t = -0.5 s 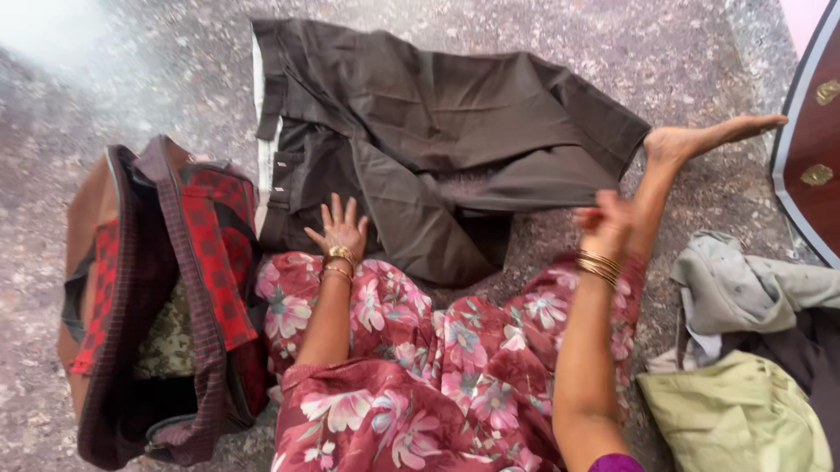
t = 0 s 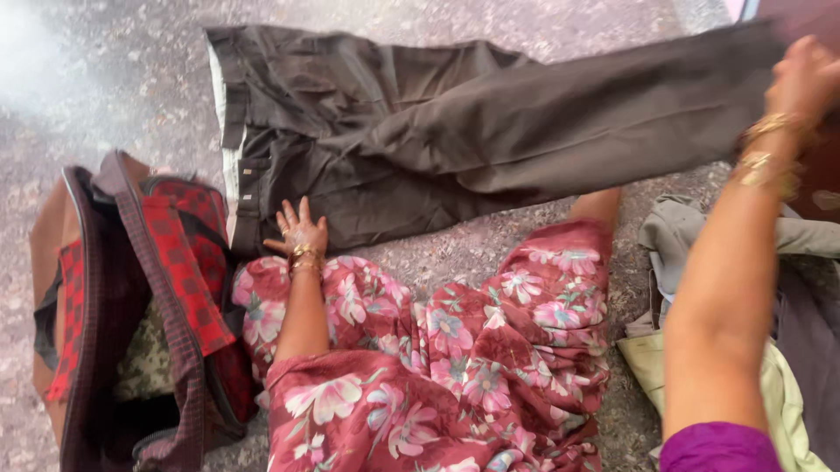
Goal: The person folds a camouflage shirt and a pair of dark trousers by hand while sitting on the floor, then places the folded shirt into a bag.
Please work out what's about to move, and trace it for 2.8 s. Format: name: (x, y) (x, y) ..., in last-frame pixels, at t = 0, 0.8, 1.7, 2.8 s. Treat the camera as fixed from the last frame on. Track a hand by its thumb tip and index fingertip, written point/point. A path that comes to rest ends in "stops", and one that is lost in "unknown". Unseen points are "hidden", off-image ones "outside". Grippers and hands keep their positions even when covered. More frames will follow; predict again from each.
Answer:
dark brown trousers: (440, 138) (409, 147) (425, 169) (419, 143)
left hand: (325, 223)/(304, 200) (327, 260)/(323, 225) (301, 239)/(298, 242) (312, 185)/(292, 166)
right hand: (813, 62)/(826, 45) (665, 195)/(665, 185) (604, 238)/(602, 227) (542, 156)/(553, 146)

